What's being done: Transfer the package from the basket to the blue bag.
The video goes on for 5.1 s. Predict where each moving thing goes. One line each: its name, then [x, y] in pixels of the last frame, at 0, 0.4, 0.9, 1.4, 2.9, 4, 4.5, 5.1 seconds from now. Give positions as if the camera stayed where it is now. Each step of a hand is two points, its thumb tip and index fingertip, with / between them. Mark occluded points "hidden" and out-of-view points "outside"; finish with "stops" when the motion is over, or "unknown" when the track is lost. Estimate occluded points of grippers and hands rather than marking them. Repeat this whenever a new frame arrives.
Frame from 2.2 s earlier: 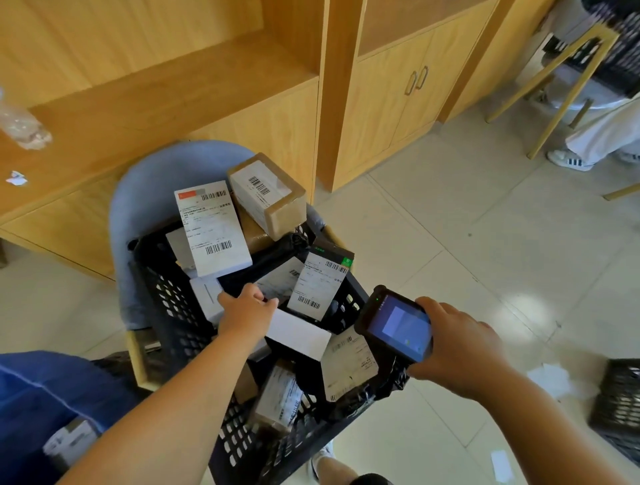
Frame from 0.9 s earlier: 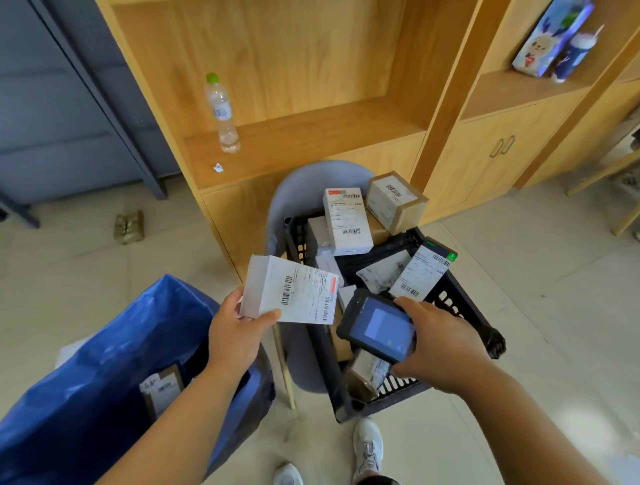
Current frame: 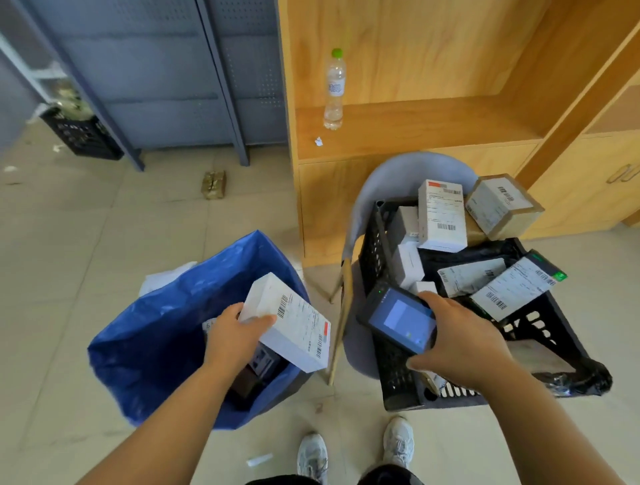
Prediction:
handheld barcode scanner: [399, 317] [405, 319] [539, 332] outside [568, 293] [441, 296] [418, 307] [501, 315]
white box with shipping label: [288, 322] [257, 316] [242, 313] stops
black box with green corner and white label: [517, 286] [517, 286] [517, 286] [517, 286] [448, 257] [313, 308] hidden hidden
left hand: [269, 313]/[256, 305] [272, 329]/[265, 332] [414, 305]/[408, 301] [527, 279]/[524, 248] [430, 262]/[421, 249] [287, 310]/[282, 301] [278, 322]/[273, 331] [377, 285]/[373, 286]
right hand: [405, 361]/[415, 294] [410, 362]/[420, 294] [540, 372]/[563, 311] outside [577, 321]/[582, 278] [447, 329]/[454, 281] [419, 343]/[435, 289] [497, 343]/[525, 295]

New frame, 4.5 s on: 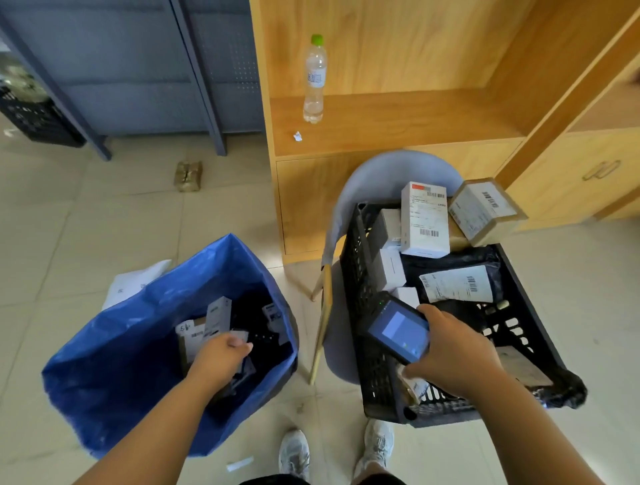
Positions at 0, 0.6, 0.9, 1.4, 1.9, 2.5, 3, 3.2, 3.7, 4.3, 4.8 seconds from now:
handheld barcode scanner: [397, 329] [481, 336] [522, 317] [553, 282] [542, 288] [490, 299] [458, 296] [422, 296] [303, 316] [250, 321] [245, 321]
white box with shipping label: [425, 219] [425, 219] [425, 219] [425, 219] [428, 233] [402, 243] [365, 253] [329, 283] [225, 365] [211, 349] [209, 356]
left hand: [249, 343]/[244, 352] [355, 300]/[351, 301] [401, 275]/[395, 274] [421, 240]/[404, 243] [420, 250]/[415, 250] [396, 272]/[378, 259] [357, 282]/[343, 275] [319, 313]/[317, 310] [203, 378]/[207, 398] [197, 366]/[198, 376] [202, 372]/[199, 379]
right hand: [397, 370]/[414, 308] [477, 367]/[506, 312] [517, 349]/[541, 301] [555, 308]/[572, 270] [547, 314]/[557, 275] [498, 330]/[502, 276] [472, 329]/[471, 278] [436, 329]/[431, 274] [318, 344]/[311, 295] [258, 342]/[256, 302] [253, 344]/[253, 300]

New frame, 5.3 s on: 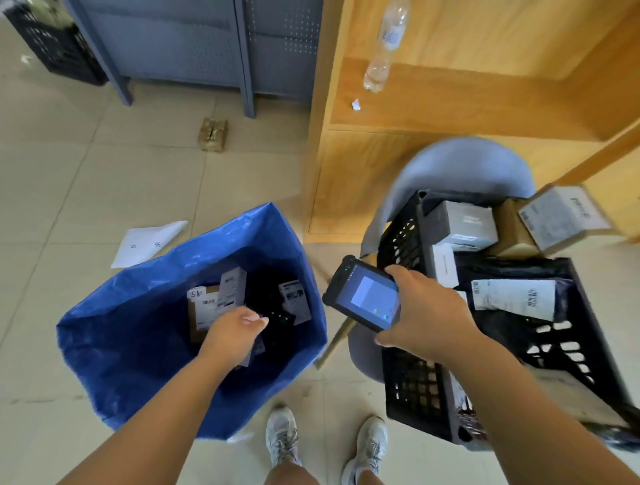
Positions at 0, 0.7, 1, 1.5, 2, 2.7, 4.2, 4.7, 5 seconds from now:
handheld barcode scanner: [363, 294] outside outside [628, 367] [619, 362] [584, 378] [324, 329] [257, 308] [256, 311]
white box with shipping label: [455, 311] [455, 311] [455, 311] [446, 308] [471, 304] [449, 294] [220, 352] [209, 341] [235, 332]
left hand: [265, 315]/[261, 321] [494, 335]/[485, 326] [479, 330]/[457, 299] [468, 332]/[434, 308] [487, 315]/[460, 291] [462, 317]/[439, 290] [207, 373]/[195, 377] [190, 344]/[187, 351] [204, 348]/[202, 344]
right hand: [369, 338]/[380, 273] outside outside [629, 401]/outside [621, 397]/outside [594, 421]/[602, 355] [337, 367]/[339, 305] [265, 335]/[270, 294] [262, 335]/[265, 292]

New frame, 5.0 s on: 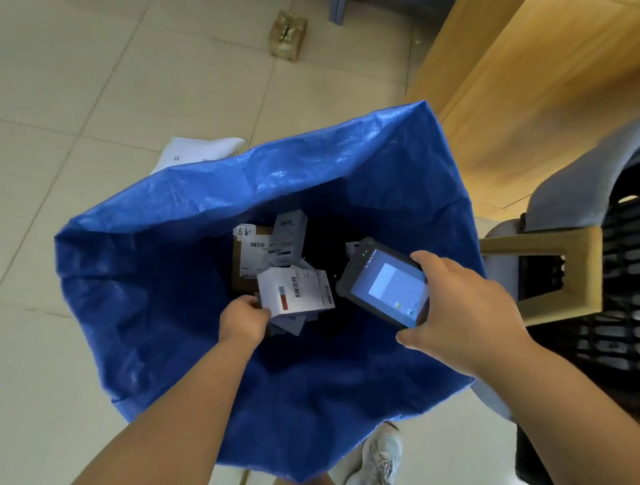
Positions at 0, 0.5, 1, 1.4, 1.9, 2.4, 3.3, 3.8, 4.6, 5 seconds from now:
handheld barcode scanner: [386, 285] [476, 301] outside outside outside outside outside outside outside outside
white box with shipping label: [295, 291] [306, 302] stops
white box with shipping label: outside outside outside outside outside outside outside outside outside [498, 360]
left hand: [265, 310]/[261, 303] [291, 321]/[284, 321] [541, 356]/[511, 343] outside outside outside outside outside outside [435, 373]/[441, 402]
right hand: [392, 330]/[407, 255] [496, 379]/[513, 267] outside outside outside outside outside outside outside outside

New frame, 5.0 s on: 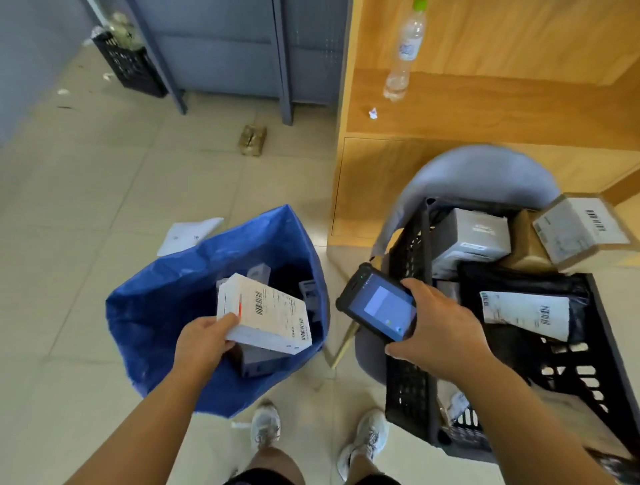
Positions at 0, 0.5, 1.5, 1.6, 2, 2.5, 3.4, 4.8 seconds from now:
handheld barcode scanner: [378, 304] [272, 307] [279, 300] [283, 298] [359, 335] [562, 390] outside outside
white box with shipping label: [264, 314] [211, 333] [233, 318] [235, 315] hidden hidden hidden hidden
brown cardboard box with white labels: [583, 232] [583, 232] [583, 232] [583, 232] [583, 232] [583, 232] [590, 239] [550, 255]
left hand: [232, 318]/[236, 328] [196, 333]/[191, 344] [220, 331]/[216, 334] [222, 323]/[219, 325] [264, 316]/[262, 311] [423, 317]/[419, 316] [561, 211]/[627, 212] [524, 284]/[526, 225]
right hand: [381, 345]/[399, 279] [276, 334]/[286, 293] [283, 329]/[292, 279] [286, 329]/[297, 282] [353, 376]/[386, 311] [556, 434]/[602, 372] outside outside

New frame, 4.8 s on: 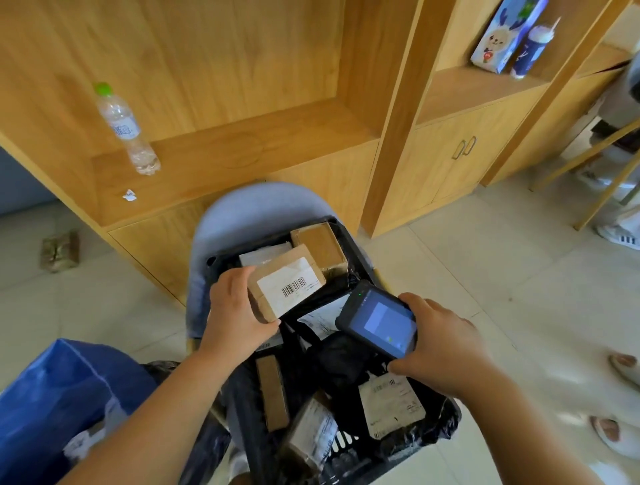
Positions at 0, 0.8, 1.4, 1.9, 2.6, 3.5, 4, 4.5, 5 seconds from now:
handheld barcode scanner: [379, 321] [373, 328] [194, 397] outside [118, 443] [85, 476] [305, 417] [405, 329] [412, 325]
brown cardboard box with white labels: [286, 283] [278, 293] outside outside outside outside hidden hidden hidden
black plastic mailer with white label: [323, 315] [323, 315] [323, 315] [323, 315] [323, 315] [323, 315] [323, 315] [323, 315] [336, 311]
left hand: [277, 321]/[252, 268] [276, 328]/[243, 275] outside outside outside outside [190, 420]/[188, 417] [322, 314]/[314, 284] [327, 318]/[320, 293]
right hand: [387, 362]/[395, 297] [381, 369]/[389, 306] [211, 445]/[206, 356] outside/[83, 472] outside/[123, 419] outside/[114, 437] [298, 479]/[330, 382] [408, 364]/[423, 310] [413, 360]/[429, 312]

